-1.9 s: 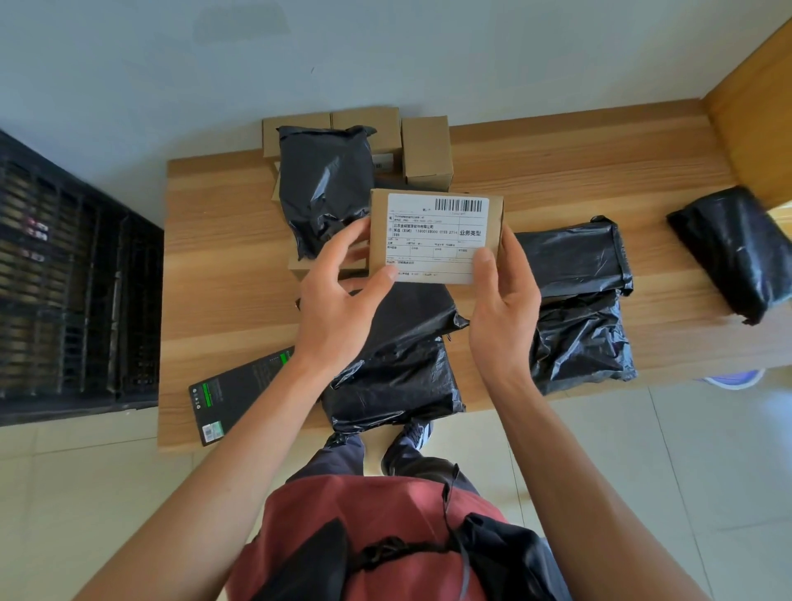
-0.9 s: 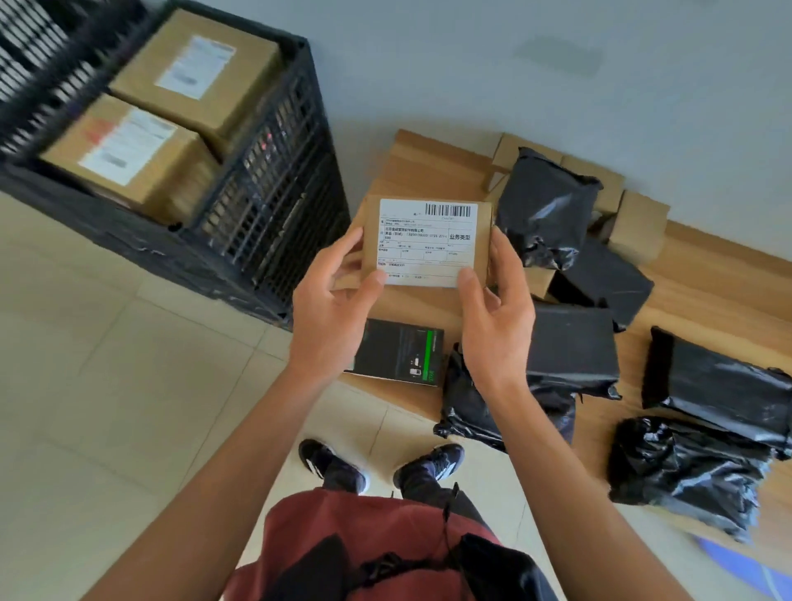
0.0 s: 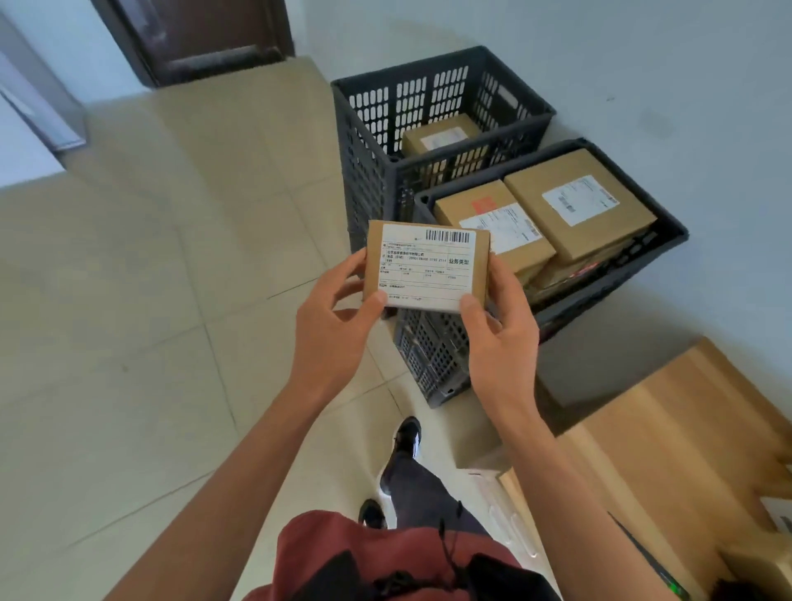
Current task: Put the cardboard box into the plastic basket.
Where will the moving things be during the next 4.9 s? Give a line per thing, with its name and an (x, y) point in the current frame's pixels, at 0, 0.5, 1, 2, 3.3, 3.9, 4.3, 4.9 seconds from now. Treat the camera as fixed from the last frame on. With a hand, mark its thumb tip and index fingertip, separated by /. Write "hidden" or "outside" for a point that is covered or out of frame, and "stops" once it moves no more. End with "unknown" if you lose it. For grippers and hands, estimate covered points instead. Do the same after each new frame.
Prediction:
small cardboard box with white label: (427, 266) (384, 175) (350, 111) (433, 79) (467, 124) (475, 117) stops
left hand: (376, 292)/(366, 248) (346, 178)/(335, 145) (314, 116)/(302, 79) (401, 55)/(410, 38) (445, 113)/(456, 102) (444, 119)/(464, 101) (446, 114)/(465, 102) (449, 72)/(462, 70)
right hand: (469, 298)/(491, 253) (418, 182)/(431, 147) (361, 116)/(384, 77) (432, 76)/(459, 49) (465, 123)/(481, 114) (465, 123)/(480, 111) (463, 129)/(474, 116) (477, 90)/(492, 95)

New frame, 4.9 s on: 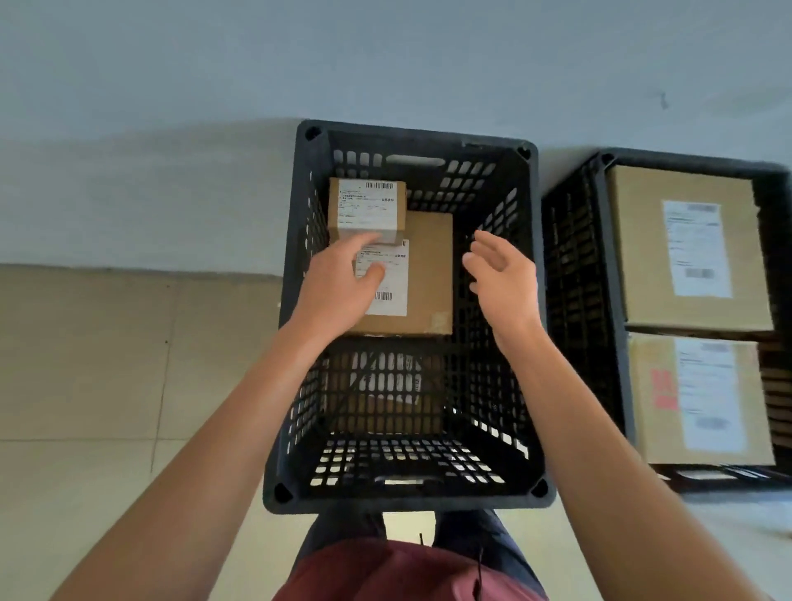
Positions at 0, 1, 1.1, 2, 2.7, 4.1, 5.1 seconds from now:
left hand: (380, 261)/(379, 227) outside outside outside outside outside outside
right hand: (469, 253)/(478, 227) outside outside outside outside outside outside

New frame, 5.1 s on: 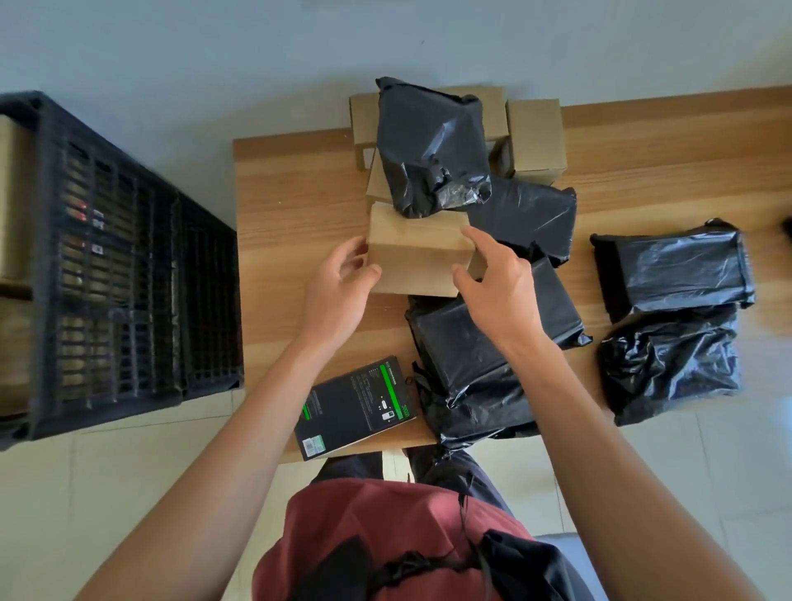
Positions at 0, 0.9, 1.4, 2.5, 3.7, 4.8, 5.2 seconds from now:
small cardboard box with white label: (420, 250) (401, 237) (411, 226) (387, 235) (397, 222) outside outside
left hand: (380, 266)/(367, 237) (356, 273)/(330, 229) (356, 263)/(335, 222) (366, 289)/(335, 251) (369, 269)/(327, 238) outside outside
right hand: (460, 266)/(469, 222) (464, 245)/(468, 240) (464, 244)/(472, 225) (472, 228)/(477, 205) (476, 252)/(482, 214) outside outside

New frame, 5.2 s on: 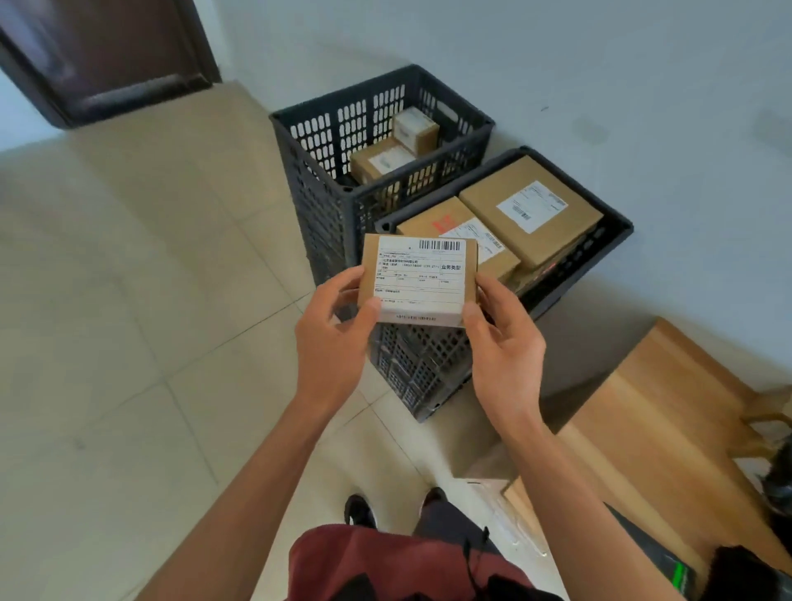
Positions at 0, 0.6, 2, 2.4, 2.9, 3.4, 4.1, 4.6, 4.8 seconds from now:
small cardboard box with white label: (420, 279) (330, 185) (348, 103) (382, 113) (412, 136) (427, 163) (442, 157) stops
left hand: (372, 298)/(363, 267) (287, 195)/(276, 166) (306, 83)/(311, 66) (350, 92)/(357, 78) (386, 113)/(397, 103) (405, 143)/(416, 138) (402, 156)/(420, 139) (402, 148)/(421, 133) (395, 141)/(414, 125)
right hand: (469, 306)/(475, 273) (370, 194)/(366, 169) (350, 102)/(366, 87) (384, 115)/(396, 100) (404, 134)/(422, 126) (415, 161)/(439, 159) (427, 159)/(453, 151) (421, 158)/(447, 139) (406, 158)/(424, 134)

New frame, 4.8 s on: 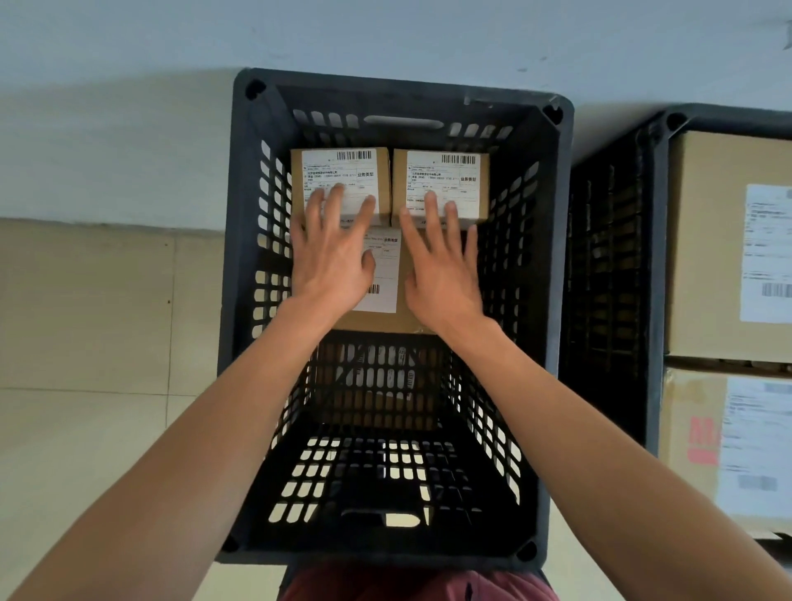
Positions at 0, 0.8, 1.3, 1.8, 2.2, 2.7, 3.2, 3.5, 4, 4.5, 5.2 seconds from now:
left hand: (366, 256)/(364, 195) (359, 237)/(357, 196) (427, 319)/(442, 280) outside outside outside outside outside outside outside outside
right hand: (419, 271)/(410, 204) (429, 244)/(422, 209) (542, 373)/(554, 324) outside outside outside outside outside outside outside outside

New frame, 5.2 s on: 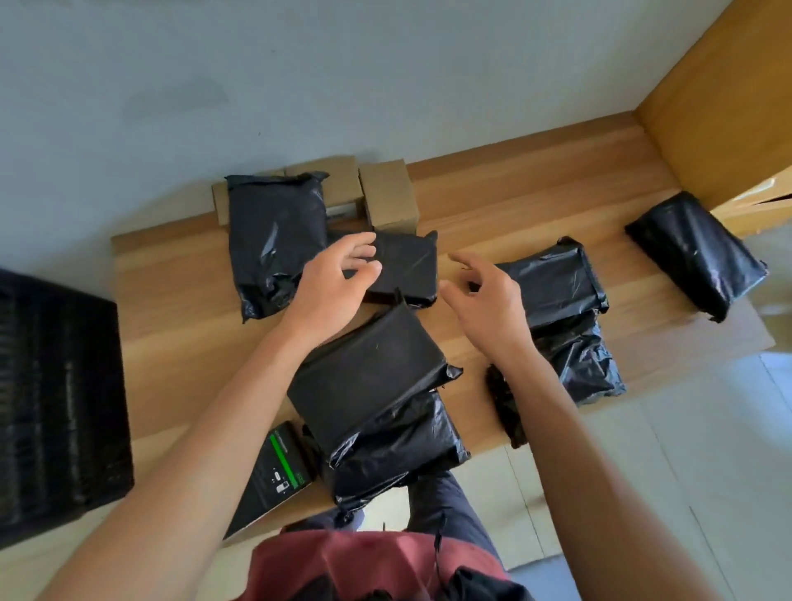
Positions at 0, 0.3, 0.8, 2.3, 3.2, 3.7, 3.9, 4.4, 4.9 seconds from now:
small cardboard box with white label: (389, 196) (389, 196) (389, 196) (365, 229) (313, 267) (257, 272) (220, 291) outside outside
left hand: (375, 262)/(374, 234) (386, 232)/(375, 209) (388, 222)/(359, 205) (344, 256)/(335, 240) (269, 317)/(220, 258) (204, 335)/(155, 301) (170, 361)/(119, 331) outside outside
right hand: (445, 278)/(454, 248) (447, 240)/(450, 216) (415, 218)/(429, 196) (397, 275)/(379, 261) (349, 265)/(356, 237) (296, 284)/(308, 236) (265, 298)/(273, 241) (30, 488)/(13, 412) outside

